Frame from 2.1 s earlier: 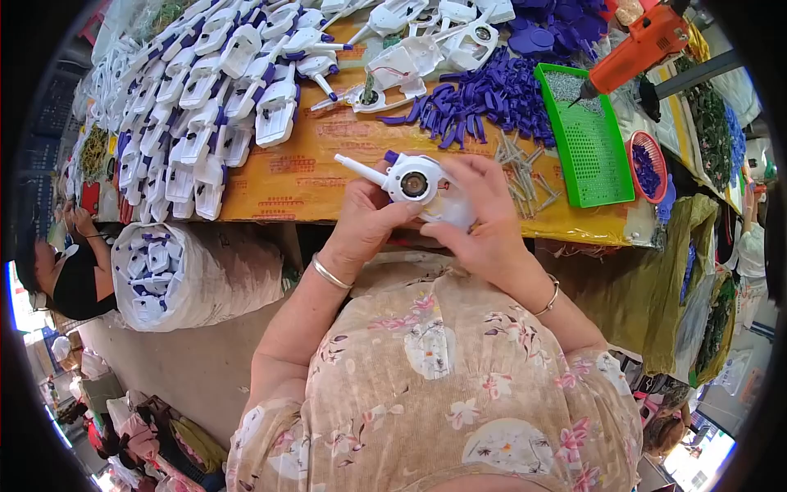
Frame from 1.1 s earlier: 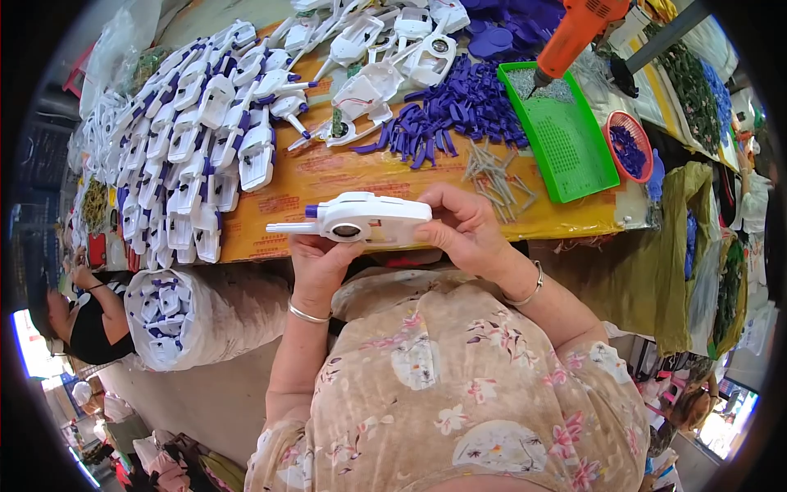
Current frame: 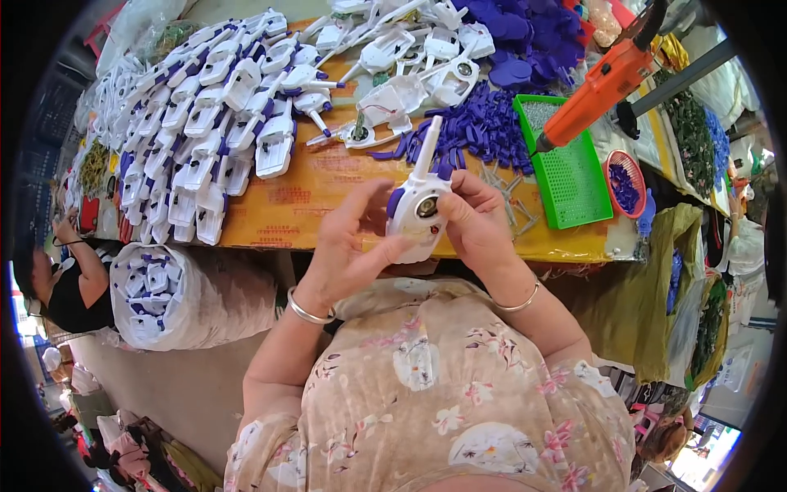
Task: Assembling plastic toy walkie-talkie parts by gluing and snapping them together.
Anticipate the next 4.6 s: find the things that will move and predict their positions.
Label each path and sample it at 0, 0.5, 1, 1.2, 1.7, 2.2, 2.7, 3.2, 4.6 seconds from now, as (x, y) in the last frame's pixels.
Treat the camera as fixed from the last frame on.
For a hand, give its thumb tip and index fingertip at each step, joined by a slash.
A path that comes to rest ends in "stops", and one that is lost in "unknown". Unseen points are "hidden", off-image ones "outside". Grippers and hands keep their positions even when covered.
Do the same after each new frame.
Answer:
white toy walkie-talkie with purple knob: (417, 214) (411, 217) (399, 229) (407, 232) (408, 249) (410, 262) (413, 271) (406, 279) (428, 270)
small purple antenna cap: hidden hidden hidden hidden hidden hidden (443, 191) (427, 207) hidden
left hand: (404, 240)/(394, 182) (401, 259)/(404, 229) (402, 196)/(405, 194) (400, 192)/(408, 191) (409, 187)/(415, 182) (412, 196)/(413, 199) (430, 219)/(431, 215) (428, 233)/(428, 231) (444, 223)/(446, 231)
right hand: (435, 205)/(433, 190) (431, 211)/(427, 197) (403, 241)/(403, 205) (404, 240)/(411, 207) (622, 169)/(622, 165) (616, 175)/(607, 167) (451, 191)/(444, 183) (433, 205)/(426, 200) (442, 209)/(437, 209)

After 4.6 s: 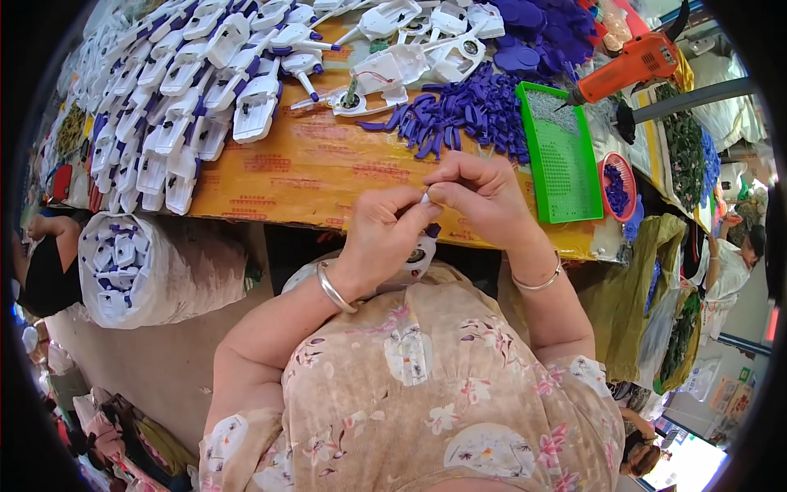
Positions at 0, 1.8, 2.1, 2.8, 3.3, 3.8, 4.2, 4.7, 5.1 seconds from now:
white toy walkie-talkie with purple knob: (414, 256) (368, 186) (361, 175) (374, 182) (378, 177) (380, 169) (376, 167) (365, 183) (371, 183)
small purple antenna cap: hidden (329, 115) (309, 109) (316, 124) (322, 117) (318, 122) (276, 157) (260, 176) (301, 163)
purple oval faceplate: hidden (514, 63) (487, 51) (385, 162) (398, 161) (389, 172) (374, 177) (364, 194) (372, 196)
left hand: (436, 207)/(436, 215) (349, 158)/(364, 155) (337, 145)/(353, 138) (351, 152)/(357, 126) (349, 154)/(352, 127) (359, 160)/(349, 128) (371, 186)/(368, 149) (368, 213)/(366, 154) (392, 212)/(381, 146)
right hand: (435, 192)/(429, 191) (527, 66)/(540, 61) (499, 60)/(497, 53) (379, 187)/(396, 133) (388, 192)/(406, 138) (383, 202)/(400, 148) (394, 193)/(402, 153) (390, 211)/(392, 179) (389, 201)/(392, 153)

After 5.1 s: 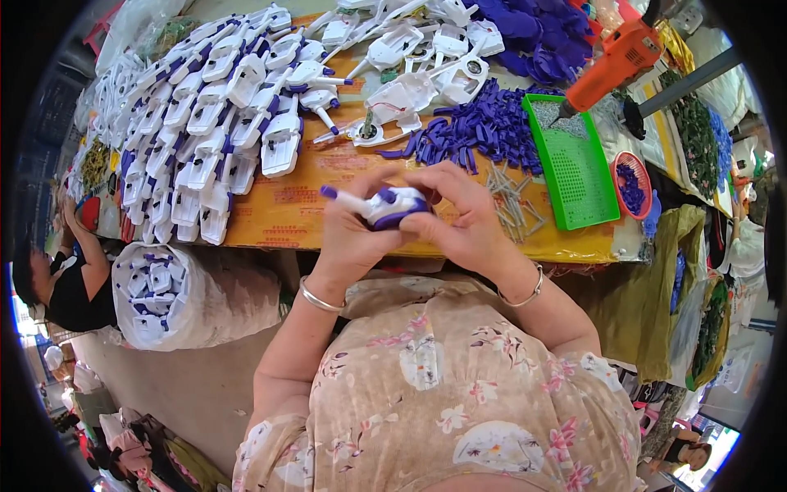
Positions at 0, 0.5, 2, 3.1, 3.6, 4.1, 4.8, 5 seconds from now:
white toy walkie-talkie with purple knob: (393, 207) (425, 196) hidden hidden hidden hidden hidden hidden
small purple antenna cap: (328, 192) (460, 116) hidden hidden hidden hidden hidden hidden
purple oval faceplate: (396, 219) (427, 199) hidden hidden hidden hidden hidden hidden
open white walkie-talkie casing with wired circuit board: (400, 98) (400, 98) (400, 98) (403, 79) (388, 51) (373, 159) (405, 182) (400, 187)
left hand: (415, 232)/(400, 172) (425, 231)/(413, 211) (156, 82)/(153, 78) (383, 95)/(382, 82) (364, 85)/(365, 51) (372, 181)/(365, 157) (397, 207)/(393, 167) (393, 205)/(389, 167)
right hand: (411, 222)/(411, 178) (449, 183)/(434, 172) (420, 234)/(421, 226) (412, 216)/(417, 209) (438, 194)/(453, 163) (430, 217)/(423, 181) (432, 214)/(419, 199) (437, 209)/(434, 196)

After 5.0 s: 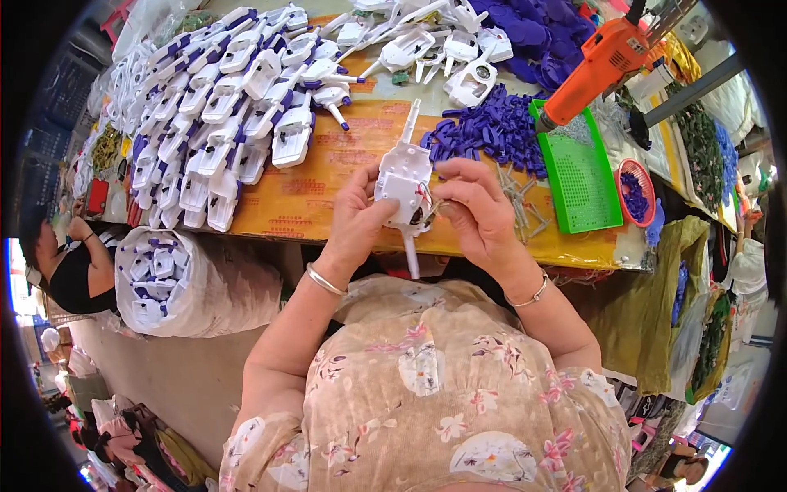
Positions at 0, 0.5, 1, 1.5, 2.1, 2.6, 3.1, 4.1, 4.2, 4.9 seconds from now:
open white walkie-talkie casing with wired circuit board: (403, 182) (415, 188) (424, 215) (420, 219) (421, 230) (420, 233) (417, 238) (416, 235) (412, 230) (405, 217)
orange electric screwdriver: (595, 71) (595, 71) (595, 71) (595, 71) (595, 71) (595, 71) (595, 71) (595, 71) (595, 71) (607, 90)
left hand: (397, 201)/(394, 165) (406, 208)/(406, 170) (419, 223)/(433, 184) (408, 210)/(427, 186) (404, 214)/(428, 195) (407, 217)/(425, 207) (403, 222)/(424, 215) (402, 214)/(418, 198) (397, 211)/(413, 195) (395, 197)/(408, 183)
right hand: (439, 204)/(436, 191) (449, 175)/(444, 174) (446, 185)/(451, 180) (441, 196)/(449, 192) (438, 202)/(451, 201) (436, 210)/(450, 207) (435, 213)/(452, 215) (466, 212)/(468, 209) (466, 213)/(468, 211) (586, 98)/(584, 76)

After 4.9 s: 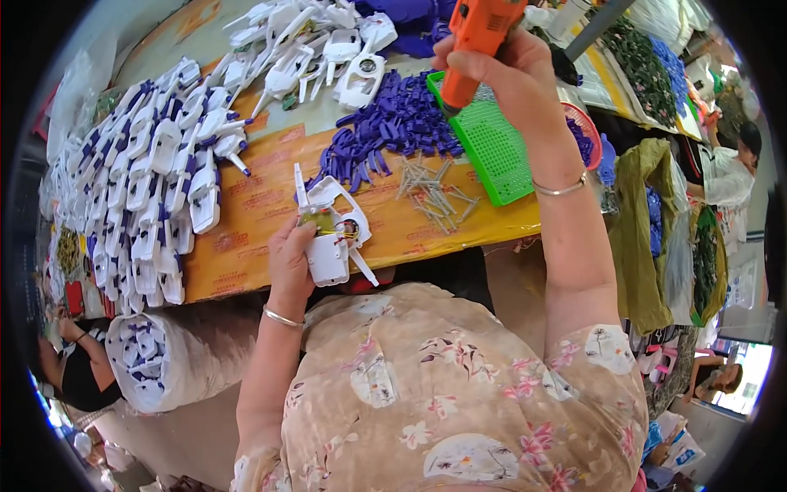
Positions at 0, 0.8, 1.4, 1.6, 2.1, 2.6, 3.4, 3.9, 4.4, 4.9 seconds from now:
open white walkie-talkie casing with wired circuit board: (325, 242) (357, 238) (353, 238) (354, 238) (355, 239) (364, 235) (366, 235) (366, 235) (354, 230) (349, 236)
orange electric screwdriver: (477, 39) (574, 98) (575, 118) (575, 120) (584, 112) (453, 136) (435, 144) (433, 130) (473, 65) (473, 65)
left hand: (311, 225)/(322, 206) (348, 222)/(362, 205) (340, 221)/(351, 206) (341, 221)/(352, 205) (342, 221)/(354, 205) (353, 217)/(366, 201) (355, 216)/(370, 206) (358, 216)/(371, 205) (349, 224)/(357, 199) (344, 221)/(338, 195)
right hand: (460, 58)/(455, 34) (535, 110)/(538, 105) (535, 114)/(542, 120) (535, 117)/(541, 123) (543, 111)/(548, 111) (383, 191)/(387, 170) (358, 195)/(378, 169) (368, 193)/(373, 152) (381, 209)/(380, 184) (361, 221)/(358, 205)

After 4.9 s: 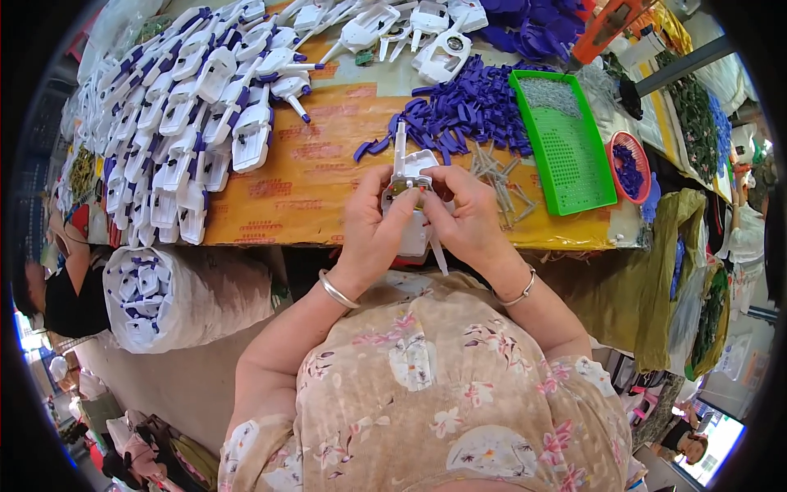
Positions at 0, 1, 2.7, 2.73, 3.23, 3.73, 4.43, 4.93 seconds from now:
open white walkie-talkie casing with wired circuit board: (409, 209) (416, 219) (412, 222) (413, 222) (412, 224) (413, 229) stops
left hand: (411, 193)/(408, 164) (403, 195)/(405, 179) (421, 227)/(420, 193) (420, 228)/(419, 194) (420, 233)/(416, 200) (417, 225)/(420, 194) (395, 209)/(400, 185) (390, 205)/(391, 197)
right hand: (425, 197)/(426, 180) (429, 197)/(424, 178) (429, 201)/(426, 193) (429, 201)/(426, 193) (429, 203)/(431, 199) (436, 204)/(438, 182) (422, 207)/(414, 187) (422, 208)/(416, 187)

